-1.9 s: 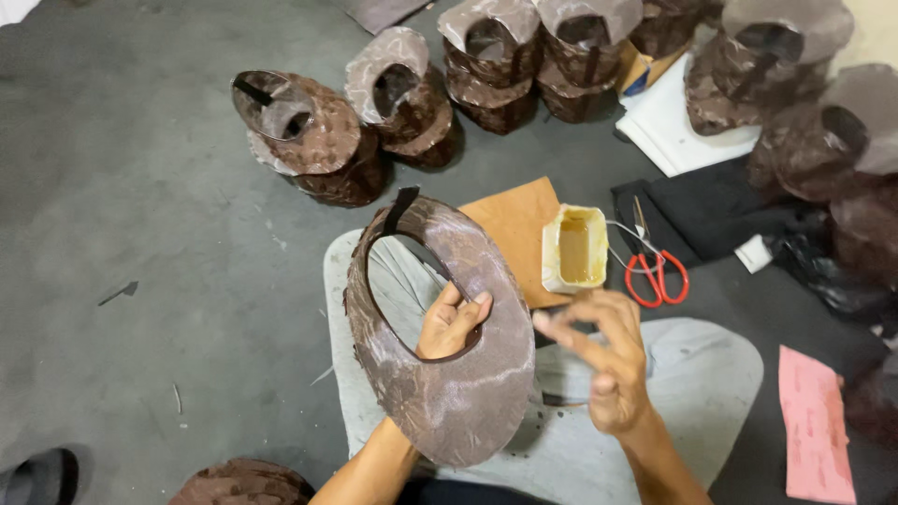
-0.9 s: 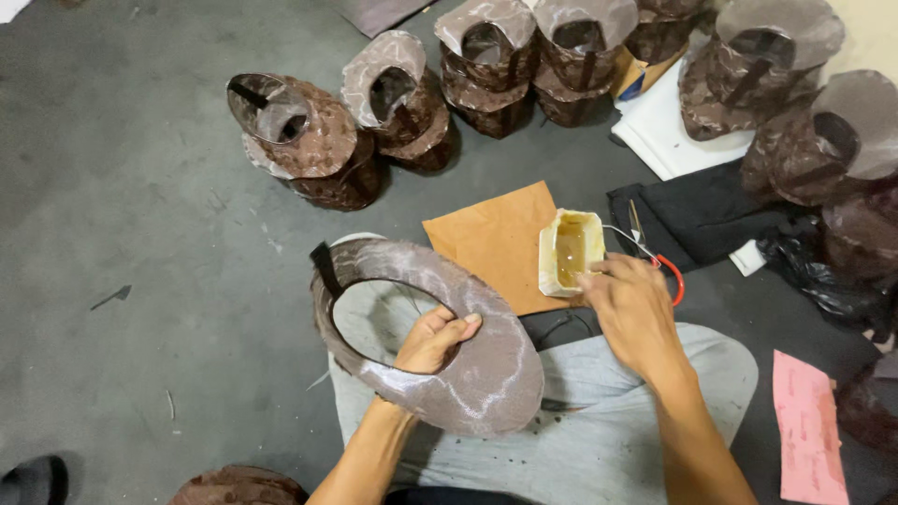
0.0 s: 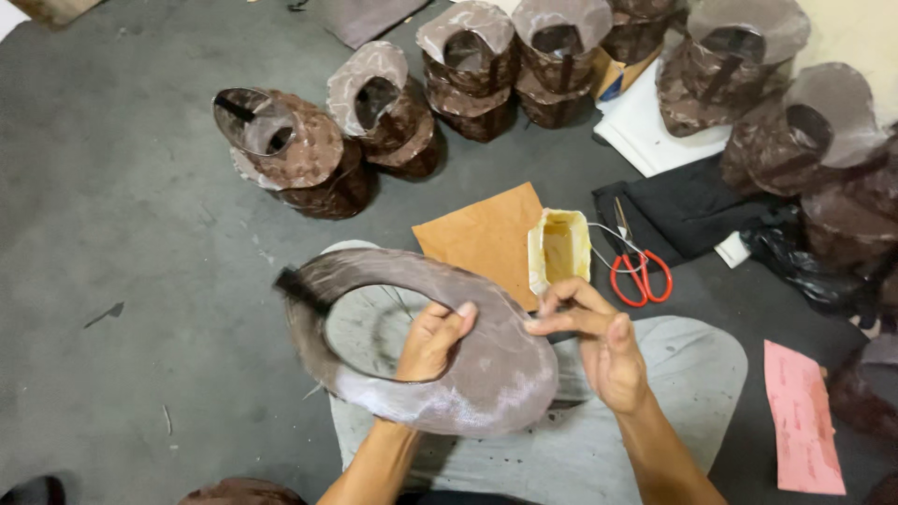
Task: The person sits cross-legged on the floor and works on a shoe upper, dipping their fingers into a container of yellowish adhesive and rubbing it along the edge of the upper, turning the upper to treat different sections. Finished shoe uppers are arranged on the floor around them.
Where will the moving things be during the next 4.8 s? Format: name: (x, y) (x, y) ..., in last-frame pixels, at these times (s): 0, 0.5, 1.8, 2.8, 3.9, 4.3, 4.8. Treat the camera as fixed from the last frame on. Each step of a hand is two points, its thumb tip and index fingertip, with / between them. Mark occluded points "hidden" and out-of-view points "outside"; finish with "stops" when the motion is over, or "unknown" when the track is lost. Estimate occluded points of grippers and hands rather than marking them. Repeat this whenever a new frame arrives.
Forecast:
brown lace shoe upper: (456, 368) (467, 390) (463, 386) (477, 383) (458, 364) (476, 365) (474, 335)
left hand: (471, 306)/(484, 301) (489, 343)/(508, 331) (465, 333)/(479, 315) (476, 333)/(497, 315) (457, 326)/(468, 314) (478, 322)/(492, 325) (489, 347)/(491, 343)
right hand: (628, 320)/(535, 330) (570, 321)/(538, 302) (528, 272)/(554, 252) (644, 342)/(539, 309) (554, 271)/(569, 285) (603, 346)/(535, 312) (541, 260)/(550, 244)

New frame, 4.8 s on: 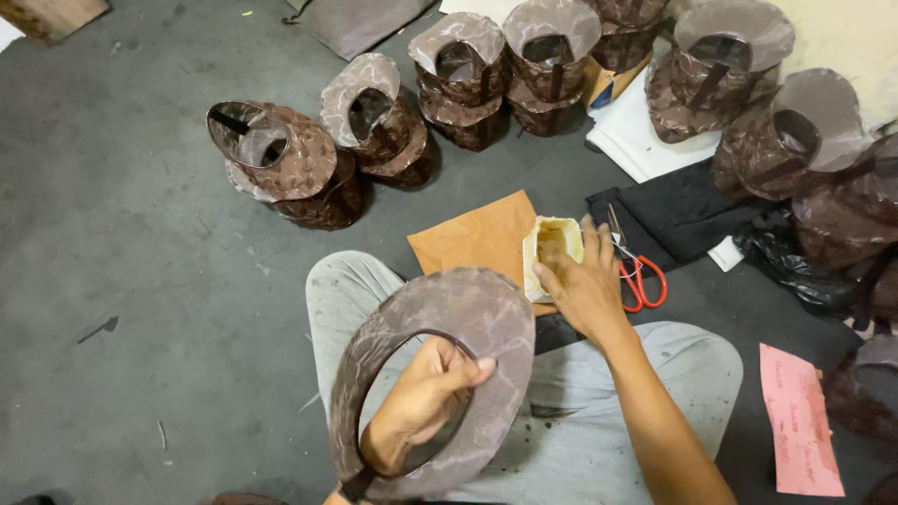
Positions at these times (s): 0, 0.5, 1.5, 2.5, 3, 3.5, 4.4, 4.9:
brown lace shoe upper: (470, 344) (482, 377) (440, 354) (467, 301) (450, 290) (455, 292) (456, 293) (464, 295)
left hand: (485, 355)/(487, 351) (488, 344)/(468, 366) (466, 353)/(457, 333) (488, 328)/(472, 337) (467, 321)/(461, 287) (476, 330)/(476, 297) (471, 313)/(472, 289) (481, 328)/(476, 279)
right hand: (536, 266)/(545, 251) (594, 311)/(569, 315) (542, 261)/(555, 257) (610, 399)/(530, 344) (561, 279)/(551, 268) (578, 313)/(552, 315) (577, 442)/(521, 361) (597, 426)/(527, 353)

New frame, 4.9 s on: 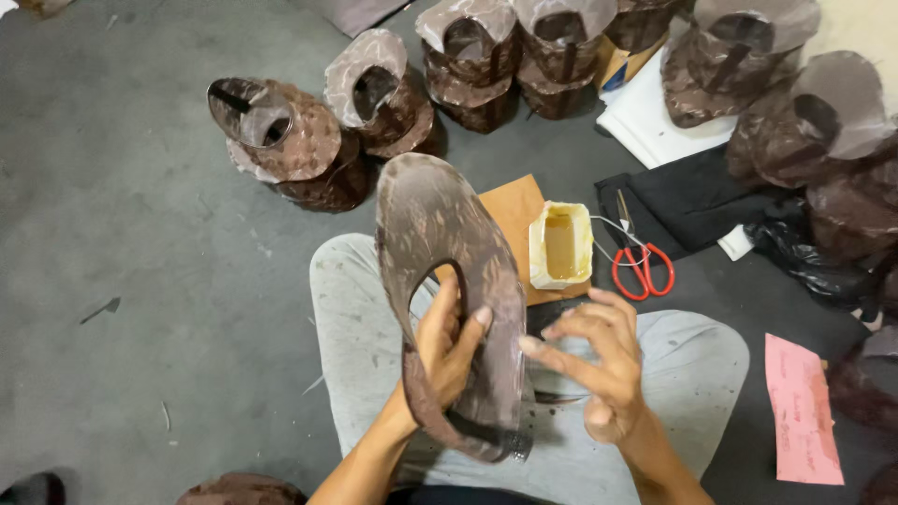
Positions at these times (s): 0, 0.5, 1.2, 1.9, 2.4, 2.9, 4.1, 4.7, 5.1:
brown lace shoe upper: (470, 281) (506, 306) (540, 265) (405, 81) (332, 3) (368, 71) stops
stack of nested brown shoe uppers: (244, 492) (244, 492) (244, 492) (244, 492) (244, 492) (244, 492) (244, 492) (244, 492) outside
left hand: (488, 314)/(482, 264) (514, 364)/(522, 290) (480, 287)/(497, 268) (394, 56)/(400, 3) outside (364, 34)/outside (360, 296)/(319, 269) (239, 481)/(158, 485) outside
right hand: (606, 414)/(534, 340) (614, 314)/(575, 265) (583, 366)/(710, 303) (617, 319)/(680, 274) (621, 326)/(682, 289) (619, 330)/(677, 291) (612, 276)/(660, 237) (615, 283)/(665, 237) (617, 284)/(664, 241)

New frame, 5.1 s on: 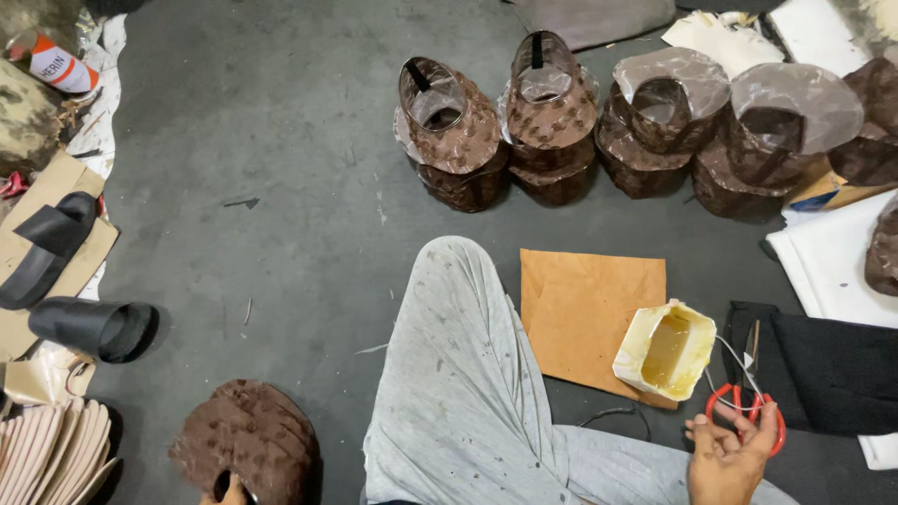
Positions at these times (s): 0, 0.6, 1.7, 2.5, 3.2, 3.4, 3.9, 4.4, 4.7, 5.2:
stack of nested brown shoe uppers: (247, 449) (361, 236) hidden (359, 232) stops
brown lace shoe upper: hidden hidden (387, 206) (492, 435) (557, 352) (542, 333) (534, 399) (533, 411) (525, 409) (528, 386)
left hand: (241, 451)/(200, 446) (346, 235)/(308, 211) (384, 290)/(393, 276) (581, 398)/(553, 386) (544, 375)/(554, 384) (544, 360)/(535, 374) (561, 373)/(567, 364) (549, 364)/(545, 374) (535, 357)/(521, 370) (539, 340)/(541, 349)
right hand: (702, 412)/(782, 397) (706, 410)/(786, 397) (707, 409)/(784, 397) (629, 414)/(752, 368) (628, 343)/(660, 319) (641, 344)/(670, 344) outside/(609, 394) (633, 502)/(596, 397) (608, 499)/(588, 406) (583, 475)/(586, 421)

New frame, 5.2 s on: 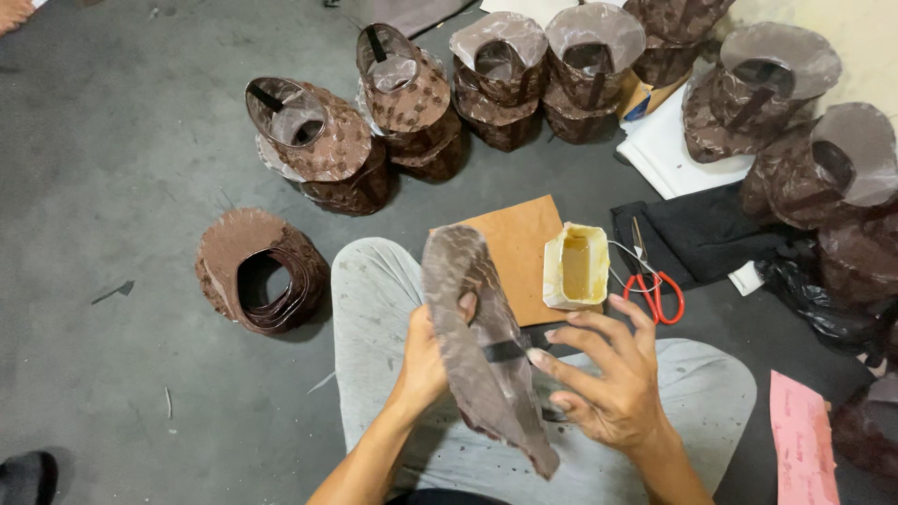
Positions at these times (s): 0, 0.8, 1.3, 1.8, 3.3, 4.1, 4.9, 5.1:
brown lace shoe upper: (481, 348) (399, 411) (428, 364) (428, 347) (464, 388) (488, 378) (484, 381) (478, 362)
left hand: (475, 303)/(480, 311) (484, 327)/(494, 317) (501, 328)/(513, 328) (501, 328)/(514, 327) (470, 309)/(480, 306) (483, 311)/(490, 296) (507, 320)/(517, 310) (459, 287)/(464, 274)
right hand: (550, 394)/(536, 350) (555, 264)/(568, 257) (638, 339)/(557, 317) (613, 355)/(553, 316) (563, 265)/(571, 256) (624, 370)/(544, 328) (589, 386)/(545, 327) (576, 407)/(530, 360)

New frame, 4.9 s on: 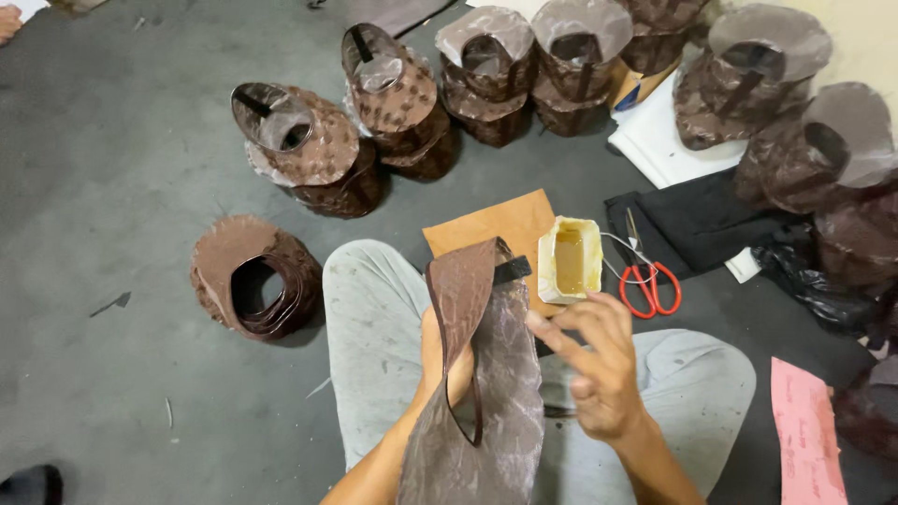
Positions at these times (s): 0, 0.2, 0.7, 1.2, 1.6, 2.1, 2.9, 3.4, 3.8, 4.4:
brown lace shoe upper: (480, 379) (473, 359) (466, 383) (469, 366) (475, 383) (476, 387) (460, 379) (460, 379) (460, 388) (461, 404)
left hand: (500, 317)/(510, 306) (452, 285)/(457, 272) (501, 342)/(508, 332) (497, 324)/(505, 315) (509, 337)/(522, 315) (516, 343)/(532, 320) (504, 323)/(518, 306) (500, 317)/(514, 301) (510, 342)/(527, 326) (518, 362)/(533, 352)
right hand: (582, 381)/(538, 322) (569, 402)/(524, 356) (554, 273)/(561, 249) (582, 285)/(588, 290) (626, 318)/(537, 291) (608, 343)/(546, 291) (619, 368)/(555, 310) (606, 386)/(548, 329) (624, 385)/(550, 322) (599, 309)/(568, 277)

